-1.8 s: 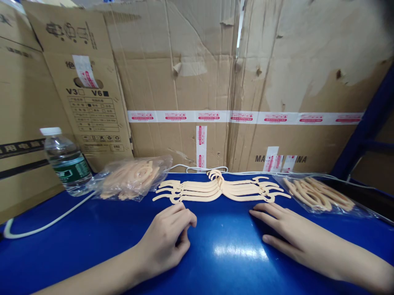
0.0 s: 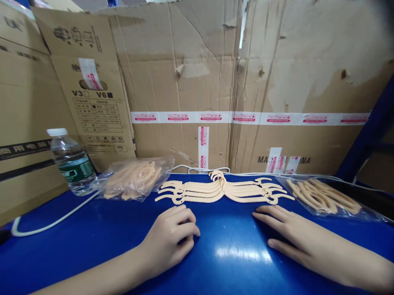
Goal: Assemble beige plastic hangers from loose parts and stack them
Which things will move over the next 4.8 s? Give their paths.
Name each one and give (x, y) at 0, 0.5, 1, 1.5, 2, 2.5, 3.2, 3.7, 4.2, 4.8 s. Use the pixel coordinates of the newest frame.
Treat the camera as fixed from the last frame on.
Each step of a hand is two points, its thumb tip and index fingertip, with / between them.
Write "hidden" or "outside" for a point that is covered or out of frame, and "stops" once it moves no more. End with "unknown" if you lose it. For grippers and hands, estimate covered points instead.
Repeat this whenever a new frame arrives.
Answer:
beige folding plastic hanger: (224, 193) (224, 193) (224, 193) (224, 193) (224, 193) (224, 193) (224, 193) (224, 193) (224, 188) (240, 173)
left hand: (189, 230)/(199, 238) (188, 228)/(199, 236) (185, 227)/(196, 238) (185, 231)/(194, 241) (196, 226)/(203, 225) (185, 224)/(197, 236) (188, 222)/(197, 229) (191, 225)/(205, 230) (199, 233)/(210, 223) (191, 208)/(187, 195)
right hand: (267, 237)/(250, 216) (268, 239)/(252, 215) (268, 238)/(252, 214) (268, 239)/(252, 215) (268, 239)/(251, 215) (269, 239)/(252, 215) (269, 211)/(260, 197) (268, 209)/(258, 201) (264, 207)/(268, 212) (275, 200)/(274, 201)

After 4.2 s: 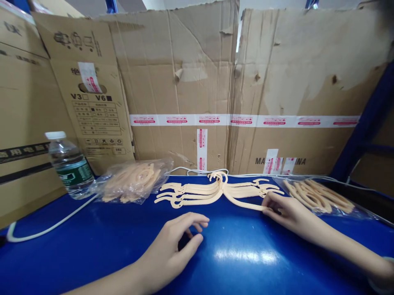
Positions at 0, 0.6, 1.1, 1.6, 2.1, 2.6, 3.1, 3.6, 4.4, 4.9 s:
beige folding plastic hanger: (222, 189) (238, 175) (230, 190) (220, 196) (222, 197) (222, 195) (227, 248) (225, 243) (231, 240) (229, 248)
left hand: (198, 234)/(210, 225) (190, 210)/(187, 197) (198, 221)/(190, 190) (195, 217)/(199, 206) (195, 218)/(199, 207) (195, 218)/(198, 206) (203, 217)/(190, 195) (211, 234)/(204, 234) (218, 265)/(224, 223) (215, 287)/(222, 230)
right hand: (262, 207)/(266, 213) (272, 201)/(271, 201) (268, 214)/(270, 214) (274, 214)/(256, 214) (284, 212)/(259, 204) (267, 202)/(257, 192) (259, 208)/(254, 200) (247, 253)/(229, 238) (250, 253)/(232, 233) (244, 254)/(227, 224)

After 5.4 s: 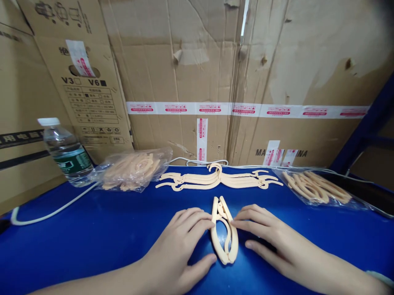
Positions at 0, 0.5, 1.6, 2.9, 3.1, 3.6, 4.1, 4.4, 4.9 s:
beige folding plastic hanger: (224, 231) (222, 223) stops
left hand: (210, 255)/(220, 231) (208, 251)/(218, 222) (198, 232)/(214, 227) (181, 232)/(194, 228) (177, 237)/(197, 229) (191, 228)/(206, 228) (193, 228)/(210, 227) stops
right hand: (245, 243)/(225, 225) (246, 249)/(226, 216) (246, 244)/(228, 216) (247, 242)/(232, 218) (247, 242)/(231, 218) (248, 239)/(232, 220) (247, 244)/(228, 218) stops

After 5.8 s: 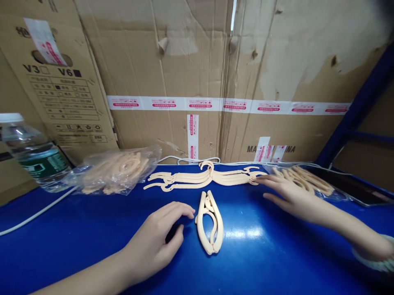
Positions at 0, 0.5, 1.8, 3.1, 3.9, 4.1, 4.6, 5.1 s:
beige folding plastic hanger: (211, 179) (211, 179) (214, 181) (212, 183) (211, 182) (211, 180) (220, 230) (215, 228)
left hand: (179, 224)/(194, 222) (179, 224)/(194, 221) (176, 222)/(190, 216) (185, 209)/(188, 188) (184, 207)/(189, 191) (185, 206)/(189, 190) (192, 210)/(185, 187) (199, 222)/(188, 215)
right hand: (262, 193)/(251, 184) (254, 195)/(242, 183) (249, 192)/(250, 195) (256, 201)/(246, 197) (272, 198)/(253, 190) (260, 195)/(253, 181) (259, 192)/(258, 184) (245, 252)/(222, 222)

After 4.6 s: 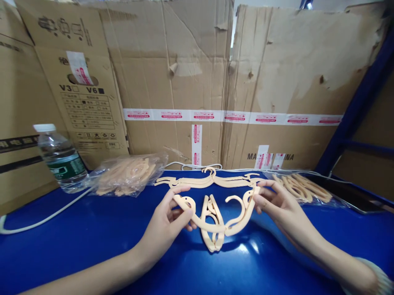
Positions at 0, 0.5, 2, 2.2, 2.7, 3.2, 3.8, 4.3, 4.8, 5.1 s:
beige folding plastic hanger: (212, 221) (212, 221) (212, 221) (212, 221) (209, 219) (205, 214) stops
beige folding plastic hanger: (220, 225) (216, 221) (228, 225) (236, 216) (232, 220) (227, 215) (226, 215) (226, 214) stops
left hand: (197, 208)/(190, 189) (202, 219)/(193, 213) (199, 256)/(219, 216) (197, 246)/(215, 216) (210, 285)/(228, 241) (205, 271)/(220, 231) (205, 273)/(219, 229) (202, 253)/(216, 223) (185, 225)/(190, 220) (186, 226)/(190, 220)
right hand: (255, 194)/(255, 187) (241, 244)/(222, 218) (245, 233)/(227, 218) (244, 226)/(231, 209) (242, 239)/(227, 214) (241, 240)/(224, 214) (243, 254)/(221, 225) (244, 246)/(225, 215) (242, 229)/(228, 215) (242, 229)/(227, 213)

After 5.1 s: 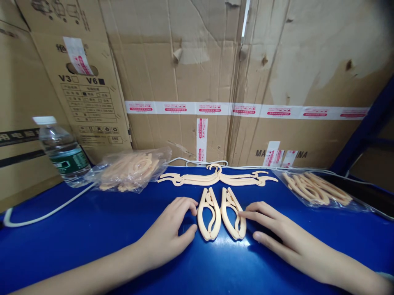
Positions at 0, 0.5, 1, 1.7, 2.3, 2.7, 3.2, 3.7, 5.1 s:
beige folding plastic hanger: (219, 179) (219, 179) (219, 179) (219, 179) (219, 179) (219, 179) (219, 179) (219, 180) (227, 186)
left hand: (191, 226)/(195, 220) (192, 227)/(195, 224) (191, 216)/(192, 214) (189, 212)/(191, 211) (189, 212)/(192, 211) (189, 213)/(192, 212) (188, 214)/(192, 213) (187, 216)/(192, 212) (198, 207)/(202, 196)
right hand: (253, 233)/(236, 214) (253, 235)/(235, 211) (254, 235)/(237, 212) (253, 232)/(237, 210) (254, 232)/(236, 209) (255, 232)/(237, 210) (257, 194)/(246, 186) (251, 186)/(247, 187) (271, 210)/(258, 207)

